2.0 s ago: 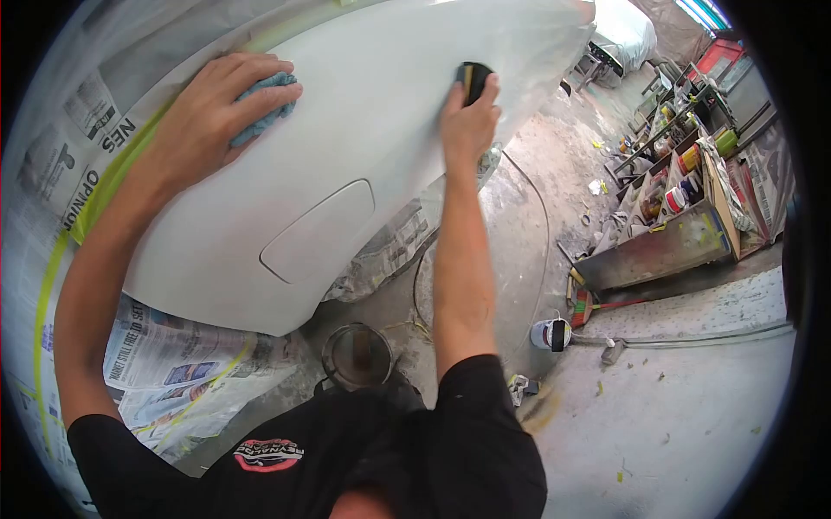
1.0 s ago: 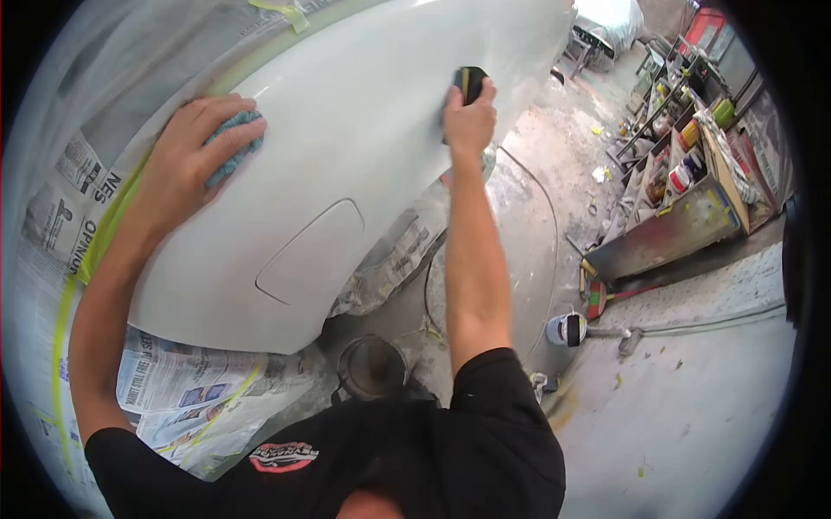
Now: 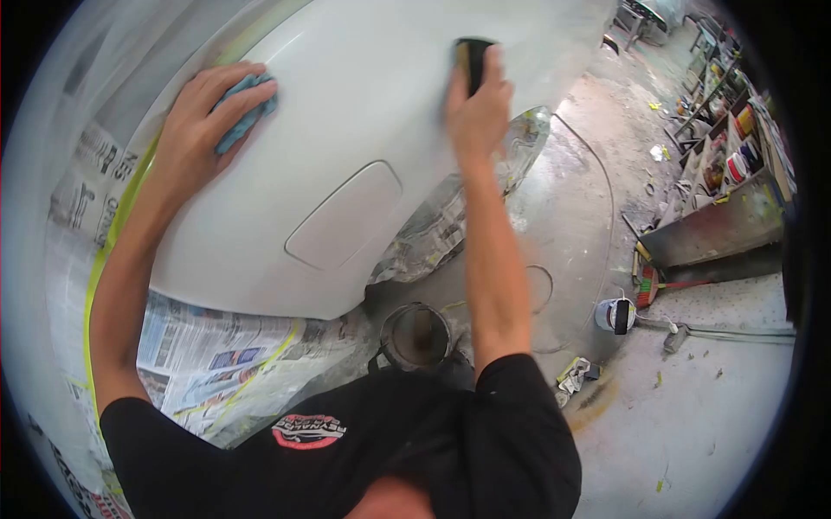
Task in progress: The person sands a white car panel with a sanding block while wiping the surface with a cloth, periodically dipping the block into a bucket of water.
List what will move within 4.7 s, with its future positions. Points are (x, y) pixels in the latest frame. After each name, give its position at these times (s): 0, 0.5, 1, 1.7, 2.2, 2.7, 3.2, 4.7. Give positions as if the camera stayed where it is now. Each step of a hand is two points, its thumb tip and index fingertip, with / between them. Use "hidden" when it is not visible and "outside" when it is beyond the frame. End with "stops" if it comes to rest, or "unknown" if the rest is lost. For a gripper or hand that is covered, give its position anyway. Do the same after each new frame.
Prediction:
black and yellow sanding block: (473, 67) (404, 119) (444, 57) (396, 55) (467, 34) (499, 36) (505, 42) (556, 340)
blue cloth: (245, 110) (247, 111) (245, 109) (244, 112) (246, 109) (246, 109) (248, 106) (535, 339)
left hand: (241, 116)/(271, 85) (247, 116)/(272, 86) (242, 117)/(266, 87) (240, 119)/(268, 86) (239, 121)/(264, 89) (244, 121)/(267, 88) (245, 116)/(271, 79) (537, 355)/(555, 318)
right hand: (457, 71)/(493, 49) (387, 129)/(425, 96) (414, 74)/(480, 49) (362, 75)/(440, 49) (449, 40)/(508, 32) (486, 49)/(529, 31) (487, 50)/(527, 32) (576, 305)/(543, 324)

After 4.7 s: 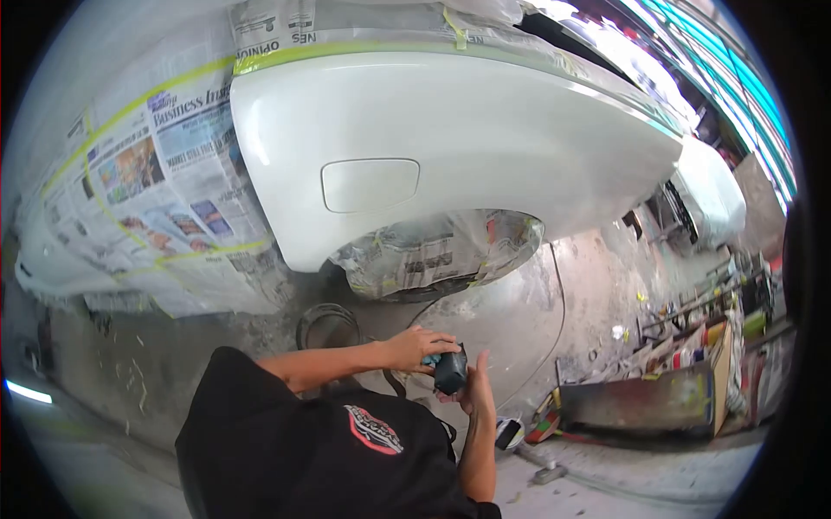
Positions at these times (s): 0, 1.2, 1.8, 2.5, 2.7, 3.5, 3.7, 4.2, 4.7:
black and yellow sanding block: (451, 371) (595, 239) (590, 234) (587, 248) (590, 240) (558, 163) (545, 150) (464, 134) (445, 146)
blue cloth: (435, 358) (553, 228) (522, 126) (560, 147) (559, 146) (381, 165) (429, 179) (491, 291) (461, 320)
left hand: (429, 373)/(460, 348) (562, 229)/(556, 215) (524, 127)/(517, 107) (557, 151)/(561, 131) (558, 152)/(560, 131) (394, 163)/(365, 165) (437, 173)/(409, 176) (493, 287)/(477, 287) (465, 316)/(449, 313)
right hand: (480, 350)/(446, 355) (596, 241)/(597, 232) (589, 244)/(592, 223) (591, 258)/(588, 240) (592, 251)/(591, 231) (563, 183)/(563, 160) (554, 157)/(543, 149) (476, 130)/(455, 137) (455, 142)/(434, 151)

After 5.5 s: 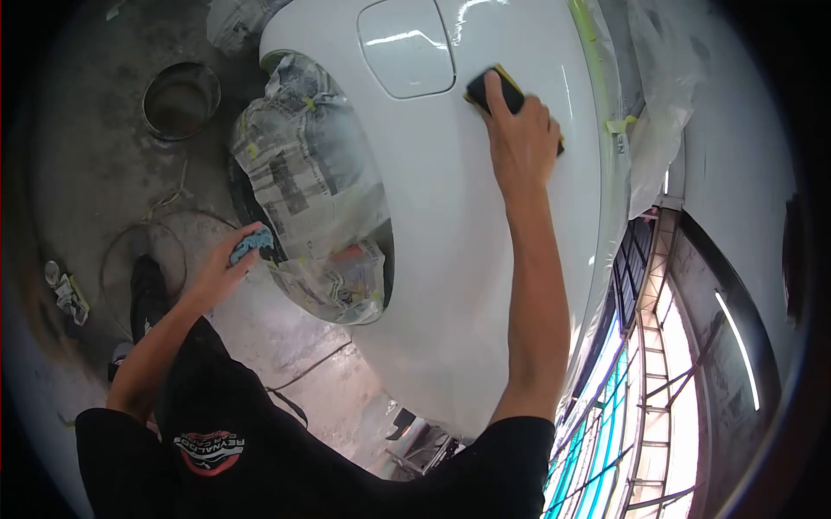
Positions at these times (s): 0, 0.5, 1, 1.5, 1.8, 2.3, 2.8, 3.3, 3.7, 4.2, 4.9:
black and yellow sanding block: (504, 99) (483, 70) (477, 72) (492, 67) (476, 69) (464, 26) outside (511, 250) (510, 205) (501, 172) (506, 124)
blue cloth: (251, 245) (221, 261) (238, 251) (236, 253) (220, 251) (223, 248) (202, 233) (169, 261) (224, 267) (224, 257) (218, 258)
left hand: (249, 252)/(255, 227) (221, 266)/(225, 242) (234, 258)/(243, 230) (236, 263)/(245, 235) (221, 261)/(227, 232) (223, 257)/(233, 228) (204, 240)/(210, 211) (173, 270)/(178, 242) (222, 277)/(231, 250) (219, 264)/(226, 240) (217, 270)/(224, 245)
right hand: (498, 117)/(491, 81) (483, 86)/(473, 54) (479, 90)/(468, 57) (498, 83)/(480, 48) (485, 87)/(458, 52) (470, 36)/(449, 8) outside (514, 259)/(505, 235) (518, 225)/(505, 191) (507, 188)/(491, 154) (513, 141)/(493, 104)

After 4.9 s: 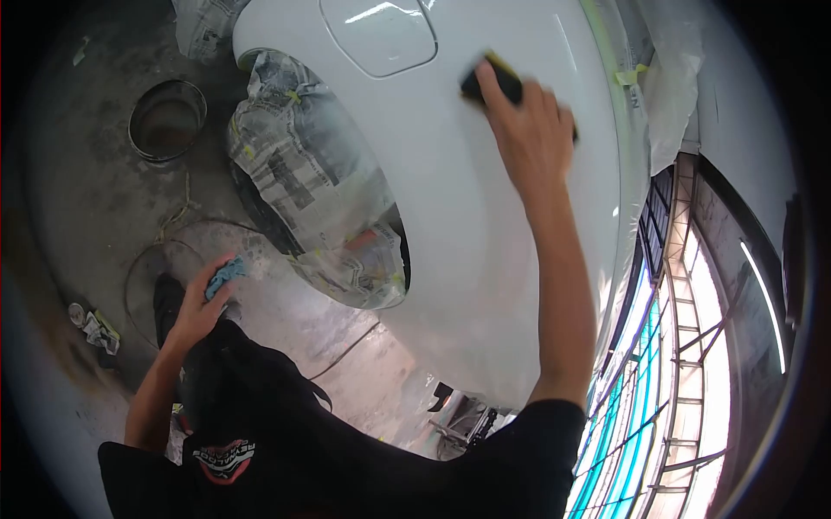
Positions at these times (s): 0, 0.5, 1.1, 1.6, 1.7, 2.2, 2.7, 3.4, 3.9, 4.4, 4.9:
black and yellow sanding block: (501, 88) (454, 19) (557, 121) (571, 115) (574, 110) (591, 144) (591, 206) (601, 144) (588, 143) (594, 93) (554, 15)
blue cloth: (226, 275) (207, 259) (203, 268) (242, 266) (271, 259) (293, 259) (290, 261) (227, 243) (225, 243) (244, 243) (235, 241)
left hand: (227, 288)/(230, 261) (212, 269)/(213, 243) (205, 276)/(206, 248) (245, 274)/(250, 245) (273, 269)/(277, 242) (290, 269)/(296, 242) (285, 270)/(292, 242) (229, 253)/(235, 221) (224, 253)/(230, 222) (241, 254)/(249, 222) (233, 254)/(240, 222)
right hand: (513, 106)/(483, 68) (467, 35)/(434, 4) (562, 142)/(552, 99) (568, 131)/(568, 89) (573, 136)/(572, 88) (588, 159)/(594, 121) (585, 221)/(587, 189) (594, 153)/(600, 129) (583, 160)/(587, 124) (585, 107)/(596, 75) (553, 38)/outside

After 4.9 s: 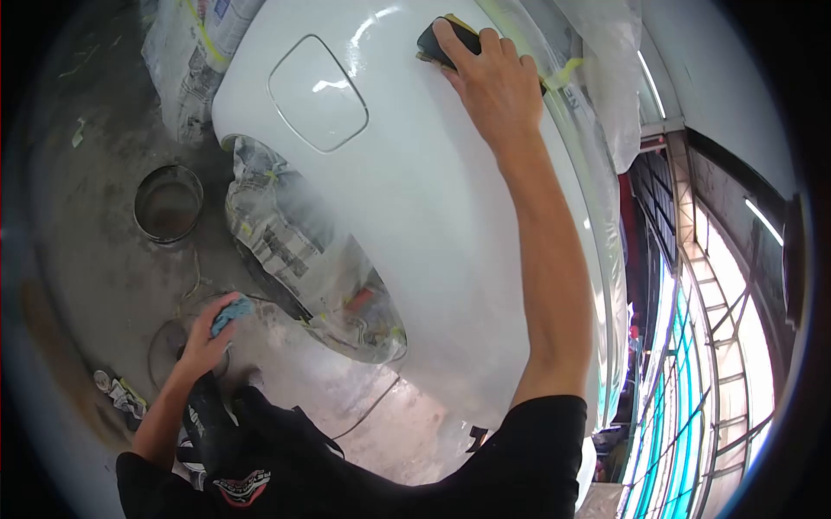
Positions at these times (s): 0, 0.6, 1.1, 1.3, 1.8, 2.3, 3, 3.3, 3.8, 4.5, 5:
black and yellow sanding block: (457, 45) (444, 90) (494, 141) (477, 54) (474, 41) (484, 39) (530, 269) (547, 192) (539, 165) (473, 117) (489, 190)
blue cloth: (231, 315) (212, 328) (211, 326) (209, 329) (222, 331) (236, 324) (236, 344) (253, 342) (272, 340) (189, 351) (162, 234)
left hand: (231, 326)/(234, 298) (214, 339)/(214, 310) (213, 337)/(214, 310) (212, 337)/(212, 311) (227, 342)/(228, 315) (238, 334)/(241, 305) (239, 353)/(241, 325) (255, 351)/(257, 325) (272, 349)/(279, 323) (193, 358)/(192, 333) (163, 249)/(175, 208)
right hand: (466, 68)/(444, 31) (458, 111)/(430, 77) (499, 157)/(476, 118) (470, 76)/(459, 26) (474, 70)/(462, 23) (480, 68)/(477, 22) (531, 273)/(527, 246) (546, 214)/(543, 181) (528, 185)/(535, 150) (492, 136)/(454, 101) (489, 215)/(484, 173)

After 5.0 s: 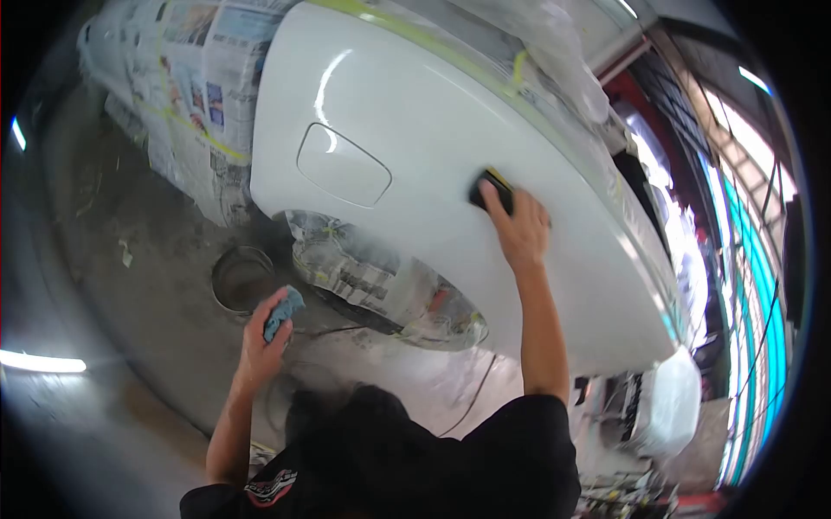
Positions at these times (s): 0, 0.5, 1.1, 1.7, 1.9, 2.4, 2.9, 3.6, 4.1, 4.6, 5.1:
black and yellow sanding block: (496, 195) (452, 380) (405, 382) (372, 346) (446, 178) (560, 192) (597, 210) (538, 149) (554, 188) (586, 233) (545, 160)
blue cloth: (282, 313) (379, 104) (351, 67) (328, 39) (345, 39) (350, 44) stops
left hand: (286, 322)/(283, 293) (380, 117)/(396, 80) (556, 248)/(577, 240) (322, 49)/(347, 26) (339, 38)/(366, 33) (340, 41)/(370, 42) stops
right hand: (504, 211)/(487, 186) (444, 376)/(464, 376) (406, 373)/(423, 378) (380, 338)/(395, 354) (426, 162)/(463, 191) (543, 178)/(570, 213) (578, 196)/(606, 226) (516, 149)/(562, 158) (536, 179)/(569, 208) (571, 218)/(593, 254) (527, 154)/(565, 173)

